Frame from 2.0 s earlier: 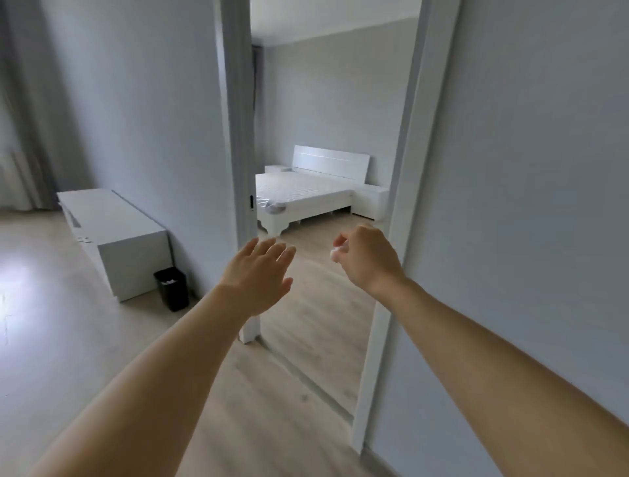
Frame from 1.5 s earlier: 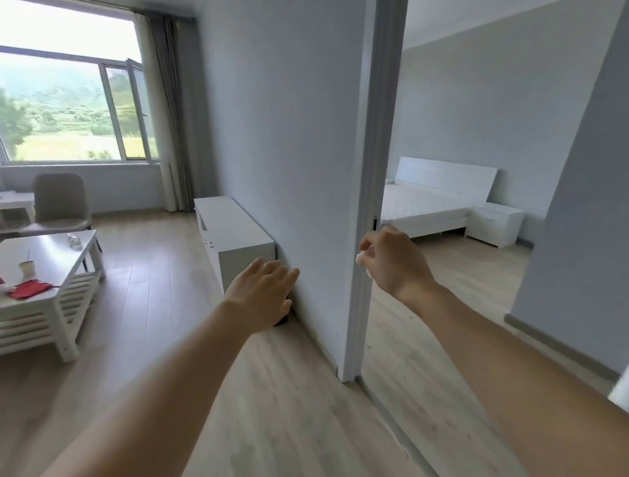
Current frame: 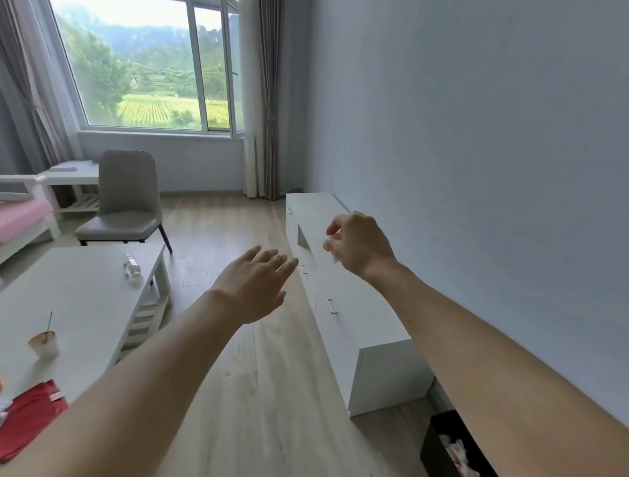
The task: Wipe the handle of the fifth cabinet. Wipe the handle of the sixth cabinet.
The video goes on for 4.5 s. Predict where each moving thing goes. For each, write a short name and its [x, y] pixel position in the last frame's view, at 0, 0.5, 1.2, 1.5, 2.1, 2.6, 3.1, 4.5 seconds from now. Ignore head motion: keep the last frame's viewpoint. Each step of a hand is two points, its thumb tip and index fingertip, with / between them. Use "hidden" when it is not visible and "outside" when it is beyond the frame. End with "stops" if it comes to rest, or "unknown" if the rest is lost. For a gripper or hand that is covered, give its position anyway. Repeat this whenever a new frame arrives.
crumpled stained white tissue: [330, 247] [309, 221] [337, 261] [339, 281] [331, 294] [331, 309] stops
left hand: [290, 285]/[300, 247] [275, 232]/[287, 218] [312, 260]/[324, 255] [321, 281]/[332, 276] [335, 305]/[334, 287] stops
right hand: [328, 238]/[328, 234] [309, 219]/[310, 218] [339, 261]/[337, 261] [341, 281]/[340, 279] [332, 291]/[332, 290] [333, 308]/[332, 305] stops

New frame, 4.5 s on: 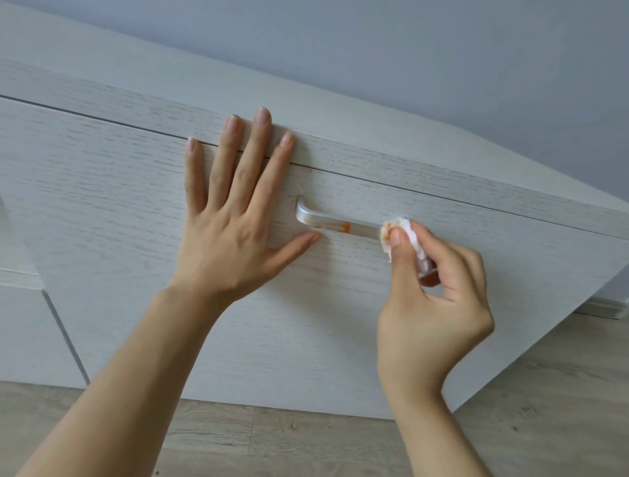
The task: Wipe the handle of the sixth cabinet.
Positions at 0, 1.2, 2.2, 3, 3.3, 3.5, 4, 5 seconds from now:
crumpled stained white tissue: [405, 243] [369, 229] [332, 211] [328, 222] [350, 222] [318, 213] [329, 212] [414, 250]
left hand: [318, 216]/[273, 123] [312, 222]/[277, 132] [314, 221]/[278, 132] [313, 220]/[278, 133] [311, 222]/[278, 134] [310, 212]/[278, 134] [313, 219]/[279, 133] [308, 225]/[275, 131]
right hand: [392, 232]/[404, 220] [376, 210]/[374, 197] [333, 210]/[332, 202] [326, 204]/[320, 201] [343, 203]/[344, 200] [305, 191]/[304, 192] [318, 195]/[317, 193] [426, 220]/[412, 219]

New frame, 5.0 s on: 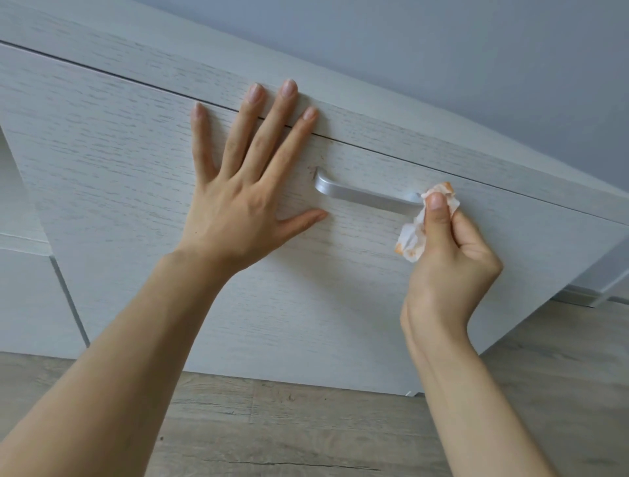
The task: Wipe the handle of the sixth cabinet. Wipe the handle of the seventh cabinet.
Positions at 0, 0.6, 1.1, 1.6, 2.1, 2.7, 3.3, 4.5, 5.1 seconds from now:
crumpled stained white tissue: [425, 223] [264, 147] [39, 185] outside outside outside outside outside outside
left hand: [321, 199]/[297, 101] [229, 181]/[209, 90] outside outside outside outside outside outside outside
right hand: [437, 196]/[425, 194] [261, 116]/[251, 96] [2, 151]/outside outside outside outside outside outside outside

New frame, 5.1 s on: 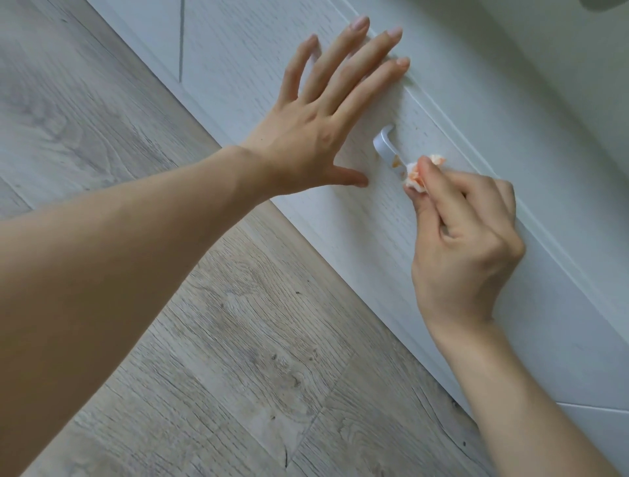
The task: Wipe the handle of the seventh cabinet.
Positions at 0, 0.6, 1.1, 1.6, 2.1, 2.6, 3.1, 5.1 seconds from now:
crumpled stained white tissue: [419, 174] [394, 146] [388, 136] [415, 147] [426, 179] [415, 170] [482, 233] hidden
left hand: [362, 179]/[383, 50] [369, 178]/[381, 49] [368, 175]/[376, 52] [365, 178]/[353, 59] [362, 178]/[353, 60] [356, 177]/[353, 59] [347, 178]/[359, 54] unknown
right hand: [425, 171]/[426, 156] [402, 142]/[404, 131] [389, 130]/[394, 123] [401, 120]/[399, 138] [426, 173]/[428, 175] [414, 158]/[416, 165] [485, 219]/[474, 214] unknown

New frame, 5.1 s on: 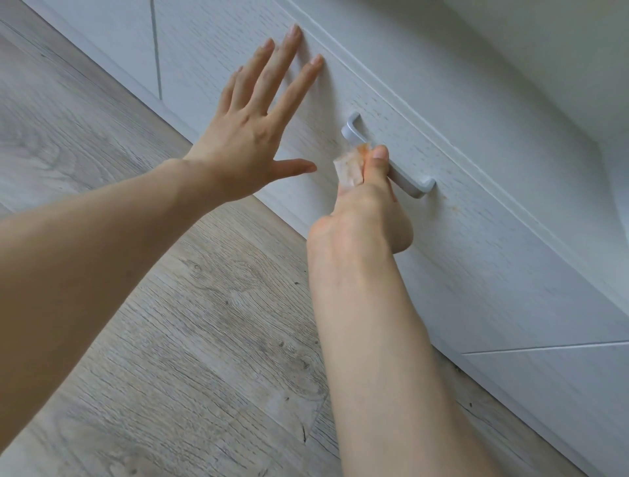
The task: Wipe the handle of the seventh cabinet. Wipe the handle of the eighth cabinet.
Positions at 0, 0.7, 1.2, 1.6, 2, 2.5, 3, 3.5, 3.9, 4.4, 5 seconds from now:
crumpled stained white tissue: hidden [358, 202] [410, 204] [363, 134] hidden hidden hidden hidden hidden hidden outside

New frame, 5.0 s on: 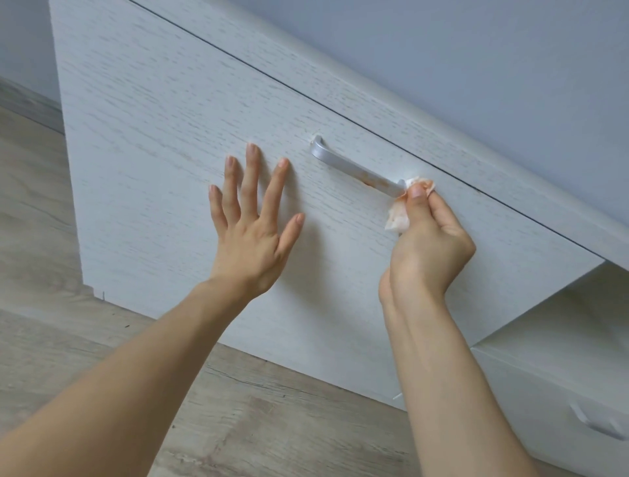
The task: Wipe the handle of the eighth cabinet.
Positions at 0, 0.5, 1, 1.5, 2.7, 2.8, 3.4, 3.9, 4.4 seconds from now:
crumpled stained white tissue: [408, 204] [390, 191] [381, 185] [393, 184] [369, 169] [369, 173] [348, 165] [345, 167] [342, 164]
left hand: [298, 210]/[276, 155] [295, 211]/[278, 156] [295, 210]/[275, 157] [296, 210]/[273, 159] [300, 209]/[277, 157] [298, 210]/[279, 158] [309, 186]/[276, 133] [307, 187]/[277, 135] [305, 188]/[281, 137]
right hand: [413, 192]/[407, 183] [400, 184]/[403, 168] [401, 166]/[389, 154] [390, 170]/[390, 166] [367, 168]/[376, 151] [367, 167]/[373, 152] [354, 146]/[354, 137] [350, 152]/[350, 141] [339, 150]/[342, 138]

